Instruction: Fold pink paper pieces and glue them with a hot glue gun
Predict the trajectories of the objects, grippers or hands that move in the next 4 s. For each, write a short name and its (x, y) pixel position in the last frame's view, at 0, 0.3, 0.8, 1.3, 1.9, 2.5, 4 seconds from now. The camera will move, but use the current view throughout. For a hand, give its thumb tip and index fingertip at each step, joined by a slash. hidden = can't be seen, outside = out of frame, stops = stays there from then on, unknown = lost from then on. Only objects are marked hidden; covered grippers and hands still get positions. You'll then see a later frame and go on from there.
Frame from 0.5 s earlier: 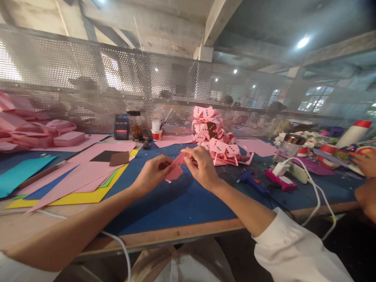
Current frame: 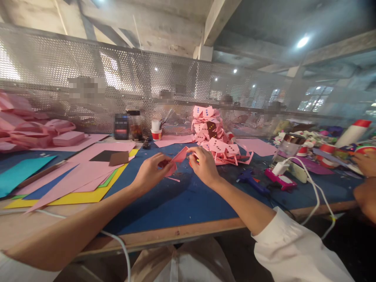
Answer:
plain pink paper glasses: (179, 160) (181, 167) (185, 176) (188, 180) (185, 189) (173, 201) (175, 200)
left hand: (173, 163)/(174, 164) (176, 162)/(178, 168) (175, 162)/(177, 156) (177, 166)/(177, 163) (178, 166)/(176, 170) stops
right hand: (193, 156)/(188, 153) (192, 154)/(186, 152) (184, 165)/(178, 162) (185, 164)/(183, 162) (181, 166)/(180, 163) (184, 159)/(181, 162) (184, 159)/(180, 164)

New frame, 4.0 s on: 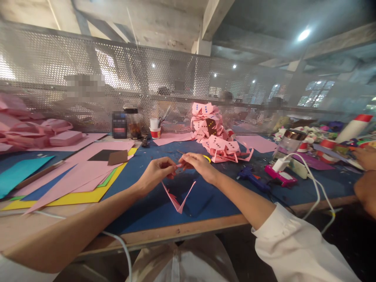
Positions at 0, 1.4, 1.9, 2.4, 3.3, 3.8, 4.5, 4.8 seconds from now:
right hand: (183, 157)/(180, 163) (180, 168)/(178, 168) (179, 170)/(177, 170) (179, 171)/(177, 170) (177, 172)/(178, 172) (177, 169)/(181, 172) stops

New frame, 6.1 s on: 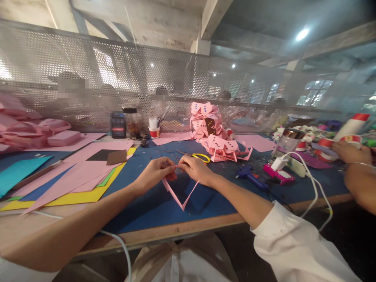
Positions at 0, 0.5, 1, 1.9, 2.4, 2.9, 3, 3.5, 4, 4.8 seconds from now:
plain pink paper glasses: (175, 194) (175, 193) (175, 194) (168, 177) (166, 179) (167, 167) stops
left hand: (179, 166)/(175, 169) (178, 166)/(175, 169) (178, 166)/(175, 168) (167, 156)/(163, 159) (165, 155)/(164, 149) (176, 169)/(175, 171) stops
right hand: (177, 165)/(181, 169) (177, 165)/(180, 169) (178, 164)/(181, 170) (182, 157)/(181, 170) (181, 170)/(178, 170) (180, 166)/(178, 167) stops

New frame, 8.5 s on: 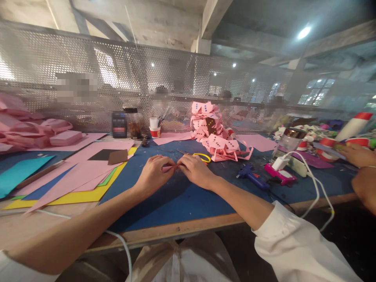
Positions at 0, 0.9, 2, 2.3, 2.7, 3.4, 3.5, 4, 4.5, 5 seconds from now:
left hand: (175, 166)/(175, 168) (175, 167)/(177, 168) (163, 150)/(168, 155) (161, 150)/(165, 153) (161, 155)/(166, 157) (162, 158)/(166, 158) (163, 158)/(166, 158) (163, 158)/(166, 160) stops
right hand: (179, 166)/(179, 167) (180, 167)/(179, 168) (181, 165)/(181, 167) (182, 165)/(181, 166) (185, 161)/(183, 162) (185, 163)/(182, 164) (185, 162)/(183, 164) (187, 162)/(182, 162) (187, 158)/(186, 160) (182, 162)/(187, 168)

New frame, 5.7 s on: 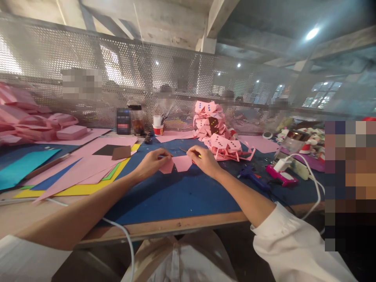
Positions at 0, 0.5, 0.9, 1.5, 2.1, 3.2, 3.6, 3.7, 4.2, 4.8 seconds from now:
plain pink paper glasses: (176, 163) (159, 145) (152, 145) (152, 144) (155, 148) (154, 148) (154, 147) (153, 147) (155, 149) (151, 147)
red and yellow handled scissors: (196, 156) (196, 156) (194, 157) (192, 148) stops
blue hot glue gun: (254, 175) (254, 175) (254, 175) (254, 175) hidden (240, 154) (205, 136) (200, 135) (203, 139) (205, 139)
left hand: (170, 157)/(171, 159) (154, 142)/(154, 144) (146, 144)/(147, 145) (146, 143)/(147, 145) (148, 146)/(149, 148) (148, 146)/(150, 147) (147, 146)/(148, 147) stops
right hand: (189, 152)/(188, 155) (201, 147)/(199, 147) (199, 159)/(200, 156) (196, 150)/(199, 145) (208, 148)/(207, 147) (242, 163)/(241, 163) (203, 146)/(200, 146) (198, 143)/(196, 145) (197, 146)/(196, 150) (200, 146)/(197, 149)

